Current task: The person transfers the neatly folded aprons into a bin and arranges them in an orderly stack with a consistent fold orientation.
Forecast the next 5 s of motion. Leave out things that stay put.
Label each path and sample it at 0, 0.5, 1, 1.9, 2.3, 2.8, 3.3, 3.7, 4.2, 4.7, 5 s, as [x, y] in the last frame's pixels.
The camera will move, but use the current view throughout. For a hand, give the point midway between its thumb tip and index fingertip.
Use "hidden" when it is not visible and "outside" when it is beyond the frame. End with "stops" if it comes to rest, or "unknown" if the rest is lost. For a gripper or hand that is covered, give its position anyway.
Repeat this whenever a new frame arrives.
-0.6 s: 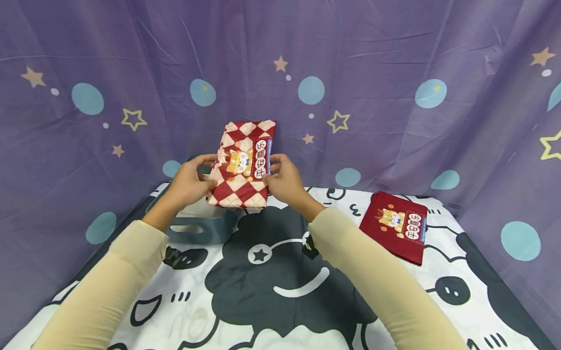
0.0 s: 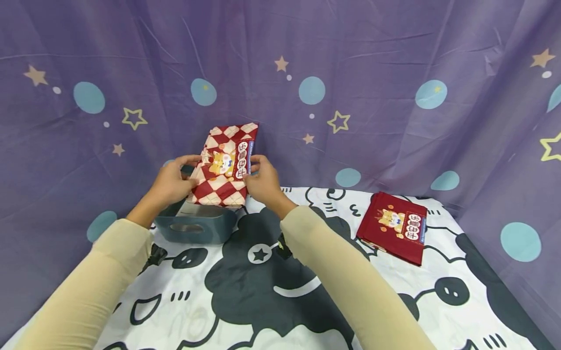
red and cream checkered apron: [224, 165] [214, 168] [209, 173] [207, 195] [208, 195] [211, 190] stops
left hand: [193, 168] [183, 169] [178, 173] [179, 186] [186, 186] [204, 185] [226, 187] [243, 193] [264, 198] [283, 206] [296, 210]
right hand: [240, 166] [228, 169] [224, 173] [227, 180] [226, 180] [234, 180] [245, 183] [258, 190] [277, 194] [307, 202] [329, 204]

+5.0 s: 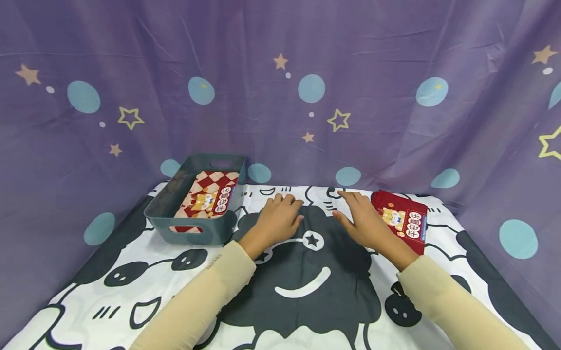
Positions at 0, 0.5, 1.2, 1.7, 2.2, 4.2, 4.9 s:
solid red apron with cartoon print: [398, 222] [398, 222] [398, 222] [398, 222] [397, 220] [399, 220] [391, 211]
left hand: [296, 210] [320, 214] [341, 218] [351, 220] [363, 221] [365, 224] [356, 212]
right hand: [329, 203] [364, 208] [401, 215] [417, 224] [414, 225] [409, 222] [401, 209]

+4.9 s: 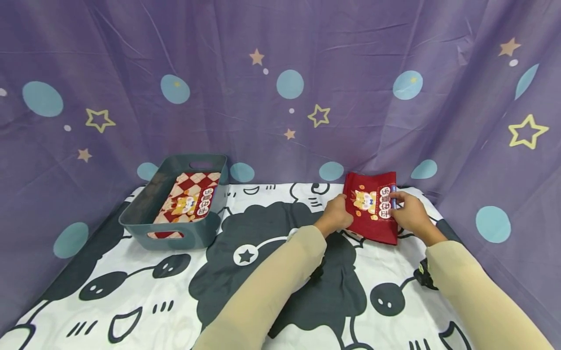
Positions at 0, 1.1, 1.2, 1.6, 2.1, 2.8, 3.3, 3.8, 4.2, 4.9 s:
solid red apron with cartoon print: [371, 207] [353, 195] [351, 195] [340, 194] [329, 193] [314, 194] [305, 193] [295, 189] [284, 183] [259, 175]
left hand: [340, 207] [324, 200] [321, 200] [309, 199] [297, 200] [284, 202] [276, 202] [266, 199] [255, 193] [228, 186]
right hand: [383, 203] [366, 192] [363, 192] [353, 192] [342, 192] [327, 191] [319, 190] [310, 186] [301, 179] [276, 171]

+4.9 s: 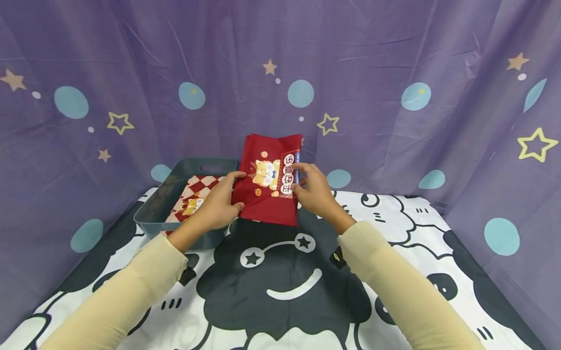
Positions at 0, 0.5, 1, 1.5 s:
solid red apron with cartoon print: [268, 179] [243, 177] [222, 174] hidden
left hand: [238, 189] [213, 189] [191, 185] unknown
right hand: [285, 175] [260, 173] [239, 169] unknown

